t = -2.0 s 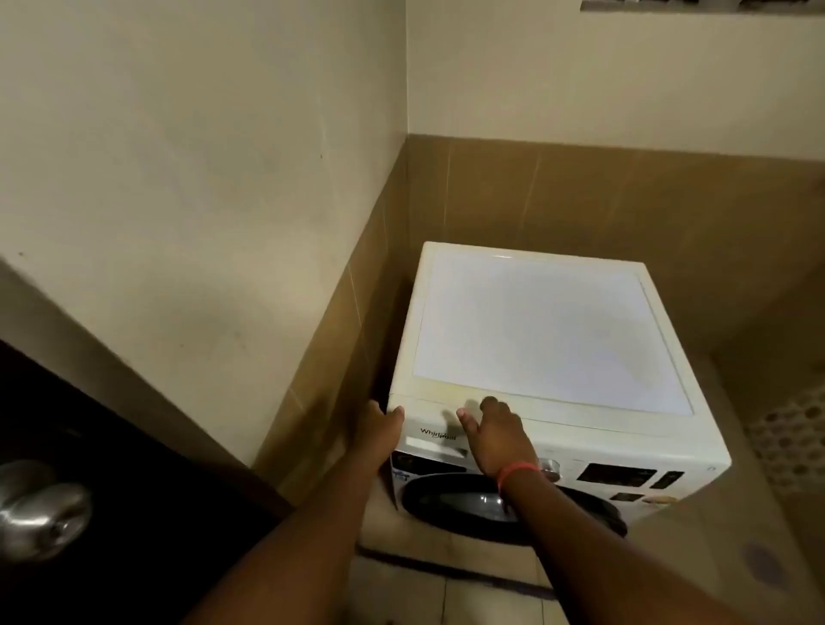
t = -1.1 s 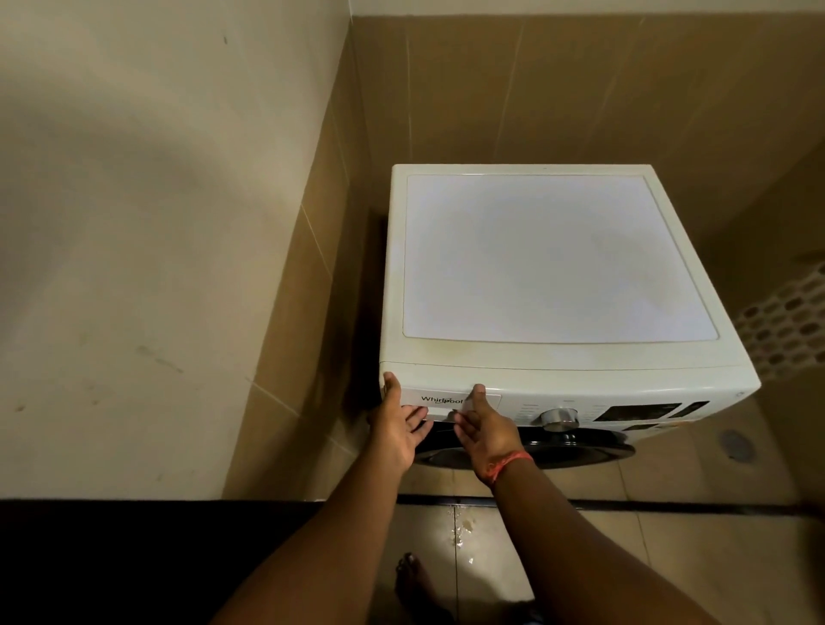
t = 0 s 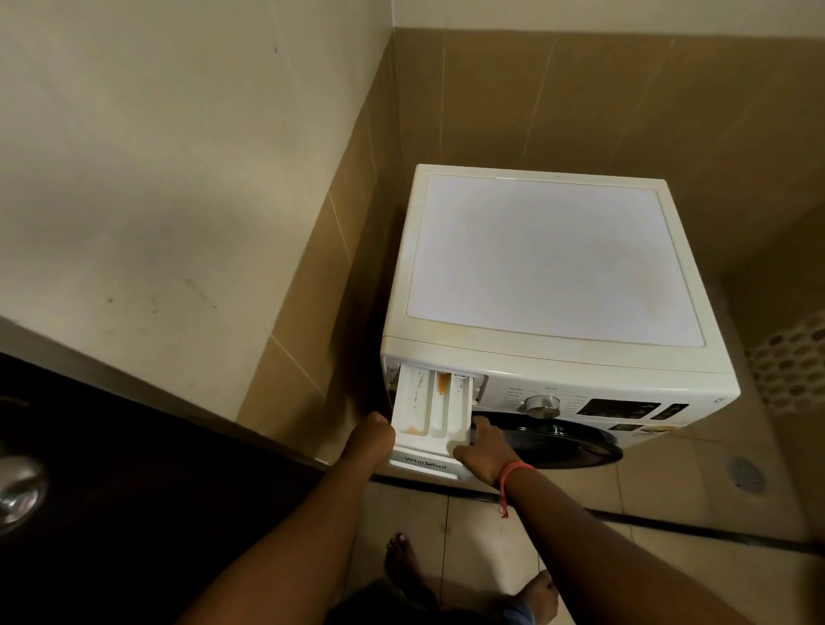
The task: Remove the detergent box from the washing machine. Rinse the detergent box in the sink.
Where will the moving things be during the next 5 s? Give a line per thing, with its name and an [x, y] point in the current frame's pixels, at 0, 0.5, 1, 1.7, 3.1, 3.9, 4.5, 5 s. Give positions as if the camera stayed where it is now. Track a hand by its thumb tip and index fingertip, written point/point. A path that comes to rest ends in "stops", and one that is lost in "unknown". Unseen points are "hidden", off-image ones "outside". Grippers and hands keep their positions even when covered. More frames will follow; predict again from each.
white detergent drawer: [432, 412] [430, 418] [427, 419] [426, 434] outside outside outside outside
left hand: [380, 429]/[383, 425] [394, 424]/[394, 407] [400, 423]/[402, 394] [386, 458]/[399, 418] outside outside outside outside
right hand: [451, 453]/[464, 432] [437, 416]/[453, 378] [428, 405]/[450, 377] [427, 450]/[450, 409] outside outside outside outside

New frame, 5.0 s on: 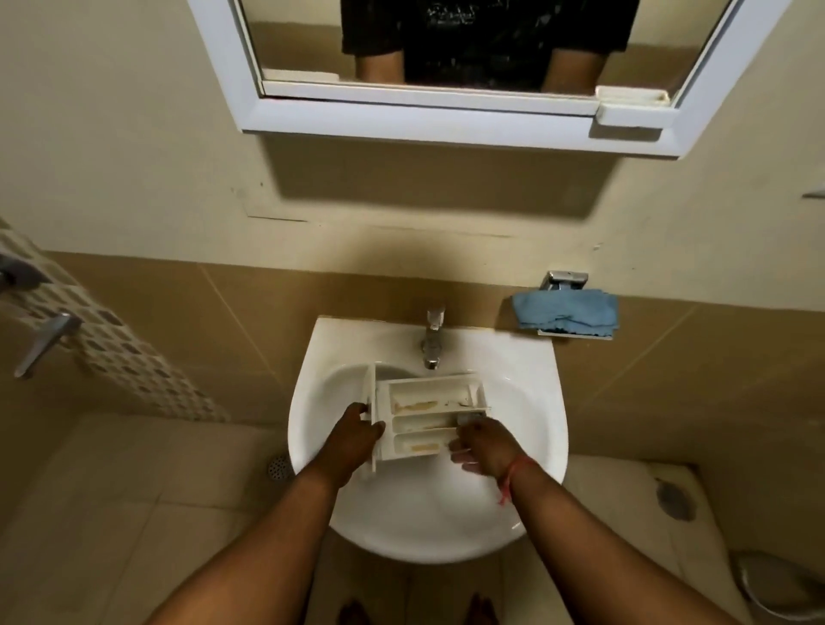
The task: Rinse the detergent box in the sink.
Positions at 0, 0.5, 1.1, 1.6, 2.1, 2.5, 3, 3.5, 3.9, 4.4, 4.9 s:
left hand: [382, 422]/[372, 408] [385, 418]/[372, 404] [385, 417]/[371, 401] [388, 418]/[376, 401] [395, 419]/[382, 402] stops
right hand: [461, 432]/[455, 436] [427, 327]/[436, 307] [460, 348]/[462, 342] [452, 424]/[455, 404] [420, 438]/[418, 410] [421, 432]/[411, 411] [426, 431]/[414, 410] [409, 386]/[408, 375] [470, 388]/[465, 383] [459, 411]/[460, 382] [435, 412]/[432, 380]

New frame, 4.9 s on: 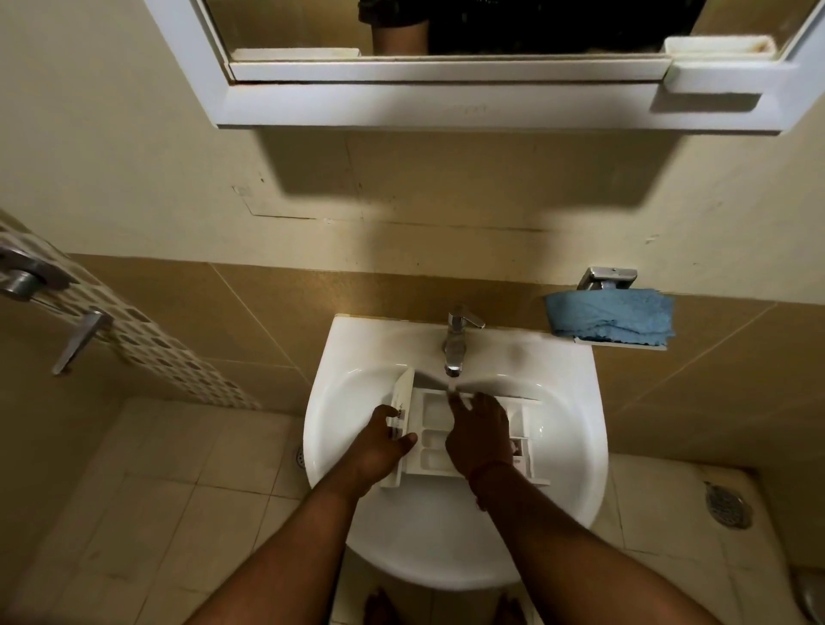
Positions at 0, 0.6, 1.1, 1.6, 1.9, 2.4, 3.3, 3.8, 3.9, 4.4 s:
right hand: [457, 422]/[455, 387] [499, 425]/[501, 389] [495, 447]/[513, 414] [488, 427]/[493, 396] [420, 394]/[409, 381] [447, 451]/[444, 422] [445, 398]/[439, 398] [495, 438]/[493, 392] [493, 419]/[494, 387] [451, 380]/[445, 369]

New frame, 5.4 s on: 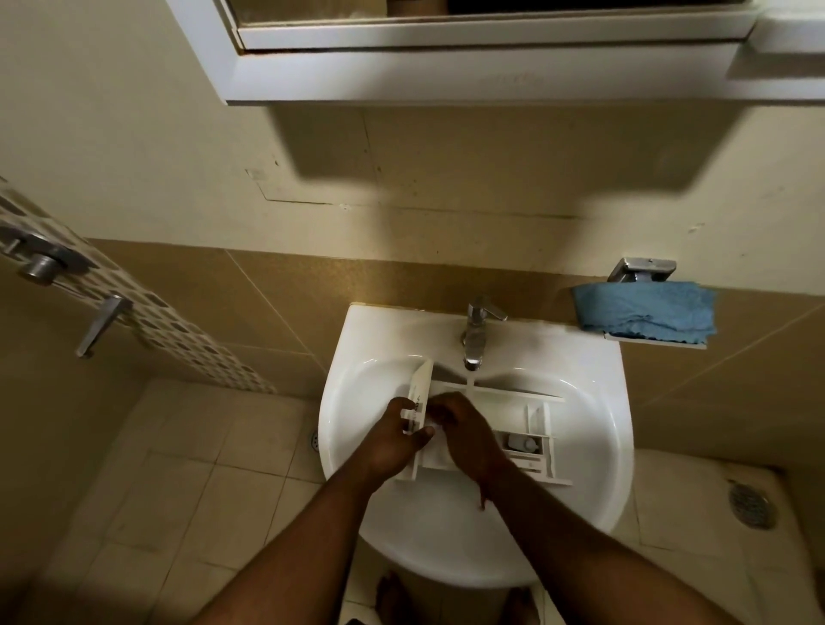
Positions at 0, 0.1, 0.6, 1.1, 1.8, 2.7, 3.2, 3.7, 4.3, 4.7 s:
right hand: [435, 416]/[423, 406] [454, 451]/[436, 436] [486, 445]/[476, 437] [455, 439]/[444, 435] [480, 396]/[473, 385] [455, 485]/[444, 453] [473, 442]/[462, 440] [471, 429]/[453, 416] [472, 437]/[462, 431] [439, 383]/[430, 365]

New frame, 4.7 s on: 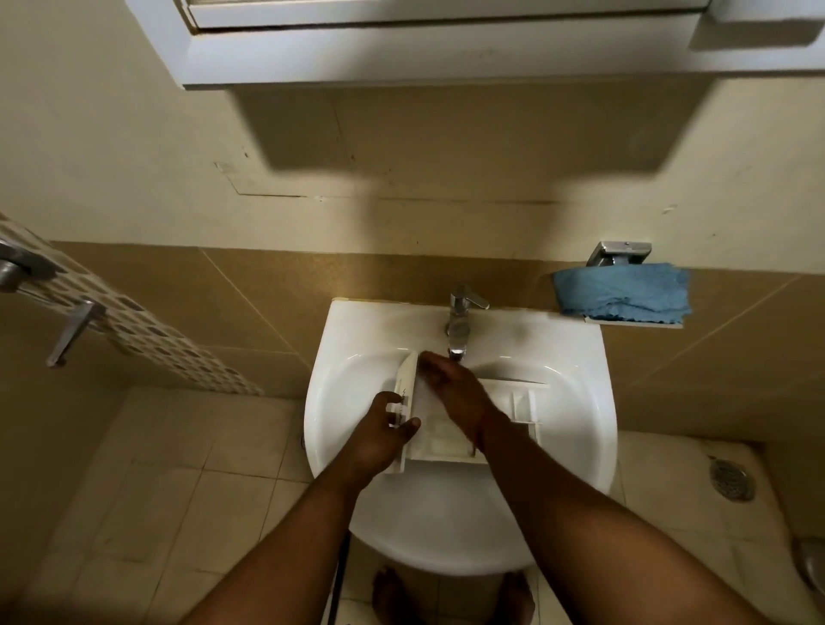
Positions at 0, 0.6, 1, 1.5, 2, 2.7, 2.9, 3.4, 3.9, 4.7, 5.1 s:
white detergent drawer: [464, 420] [463, 422] [465, 419] [463, 421] [466, 420] [421, 427] [425, 441] [422, 431] [443, 432] [438, 407] [435, 405]
left hand: [419, 417]/[406, 398] [418, 417]/[407, 399] [418, 416]/[405, 398] [418, 416]/[405, 398] [419, 418]/[406, 399] [387, 436]/[361, 414] [393, 451]/[361, 431] [407, 468]/[362, 471] [388, 471]/[389, 517] [425, 478]/[407, 441] [416, 472]/[406, 435]
right hand: [424, 374]/[415, 357] [444, 371]/[432, 365] [479, 448]/[476, 436] [459, 372]/[450, 368] [456, 440]/[447, 443] [464, 481]/[455, 481] [440, 464]/[438, 480] [448, 450]/[449, 440] [478, 439]/[474, 399] [426, 463]/[430, 452] [428, 452]/[434, 436]

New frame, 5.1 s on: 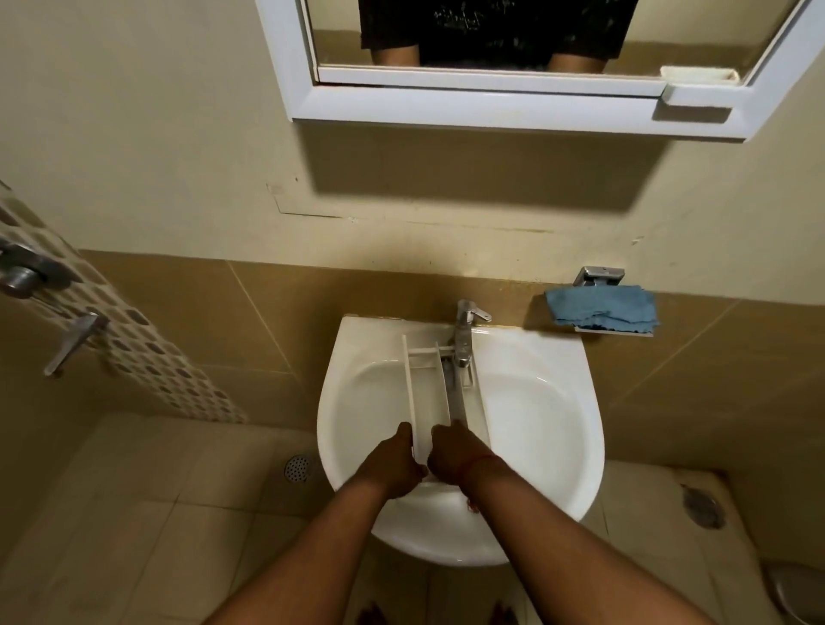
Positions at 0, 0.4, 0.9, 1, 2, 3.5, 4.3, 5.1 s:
white detergent drawer: [443, 406] [444, 404] [446, 406] [447, 405] [448, 409] [449, 414] [468, 448] [469, 458]
left hand: [427, 467]/[416, 435] [428, 466]/[416, 434] [427, 467]/[415, 438] [428, 467]/[415, 436] [426, 469]/[416, 443] [427, 470]/[422, 454] [429, 459]/[420, 463] [386, 393]/[407, 395]
right hand: [438, 449]/[441, 437] [435, 449]/[437, 433] [434, 448]/[433, 430] [434, 427]/[428, 410] [449, 425]/[451, 385] [484, 426]/[489, 411] [507, 440]/[508, 453] [513, 422]/[495, 425]

